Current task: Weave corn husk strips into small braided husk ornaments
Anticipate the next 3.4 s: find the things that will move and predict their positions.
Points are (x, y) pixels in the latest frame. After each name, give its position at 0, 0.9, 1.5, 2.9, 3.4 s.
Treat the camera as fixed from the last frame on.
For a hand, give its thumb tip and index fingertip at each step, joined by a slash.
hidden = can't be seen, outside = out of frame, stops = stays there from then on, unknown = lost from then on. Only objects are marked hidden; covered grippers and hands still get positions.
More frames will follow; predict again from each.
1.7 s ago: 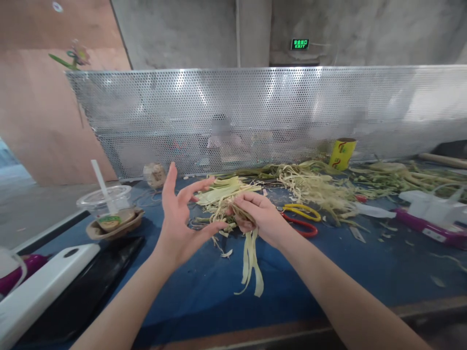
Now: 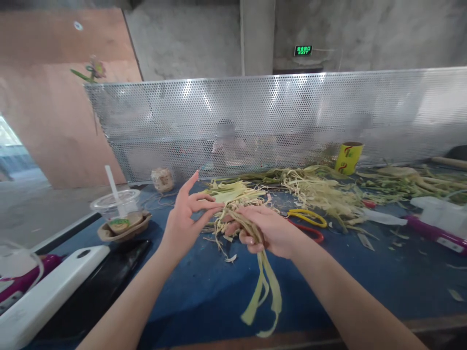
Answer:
bunch of corn husk strips: (261, 258) (239, 228) (240, 231) (229, 256) (252, 258)
right hand: (236, 203)/(227, 215) (230, 217)/(227, 214) (238, 209)/(232, 221) (231, 219)/(235, 221) (234, 214)/(237, 219)

